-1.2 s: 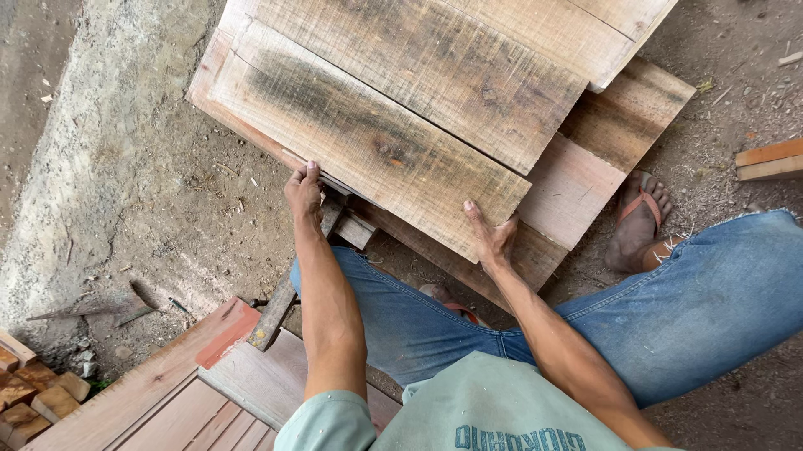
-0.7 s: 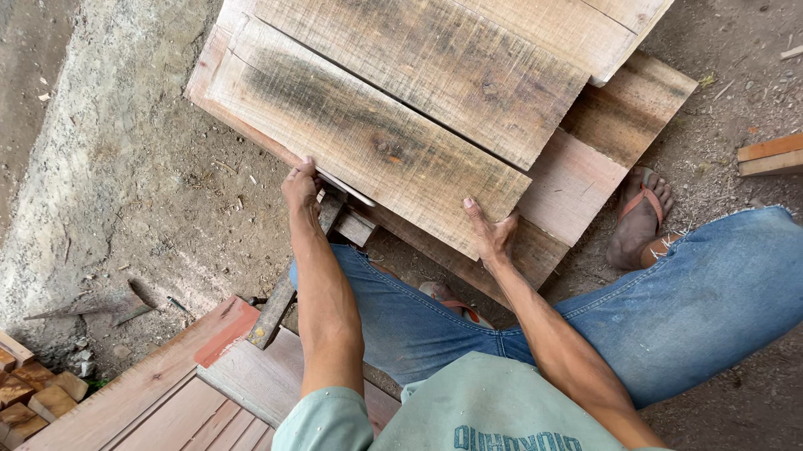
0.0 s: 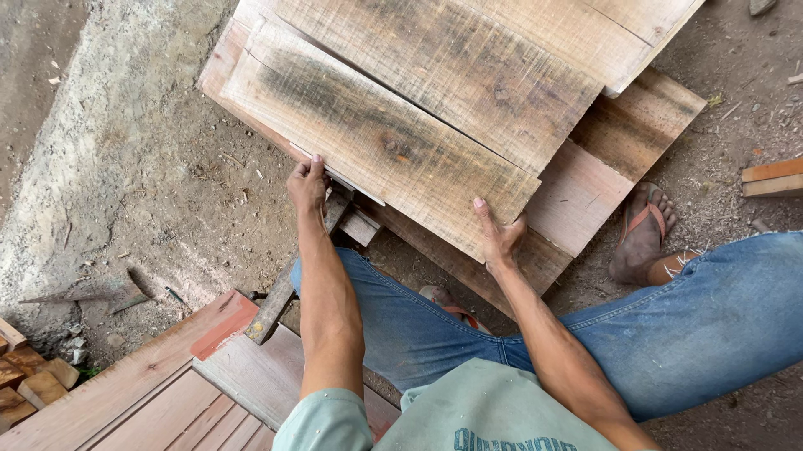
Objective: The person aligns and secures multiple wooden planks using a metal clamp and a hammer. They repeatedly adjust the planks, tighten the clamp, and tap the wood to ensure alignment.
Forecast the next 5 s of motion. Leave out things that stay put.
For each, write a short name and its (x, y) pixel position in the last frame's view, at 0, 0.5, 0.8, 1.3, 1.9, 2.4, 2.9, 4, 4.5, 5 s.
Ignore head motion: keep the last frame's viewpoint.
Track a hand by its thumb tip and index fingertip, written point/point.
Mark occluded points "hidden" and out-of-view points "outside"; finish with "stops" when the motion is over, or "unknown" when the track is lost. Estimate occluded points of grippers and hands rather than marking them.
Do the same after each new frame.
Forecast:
left hand: (319, 149)/(325, 161) (323, 150)/(324, 157) (324, 151)/(326, 161) (320, 139)/(319, 138) (319, 147)/(317, 146) (317, 147)/(317, 149) (319, 146)/(323, 147) (301, 141)/(282, 159) (287, 164)/(265, 171) (331, 203)/(311, 203)
right hand: (475, 197)/(530, 206) (477, 199)/(517, 195) (475, 199)/(522, 203) (470, 199)/(514, 206) (479, 201)/(527, 208) (467, 195)/(527, 195) (470, 196)/(509, 191) (623, 169)/(624, 165) (657, 36)/outside outside

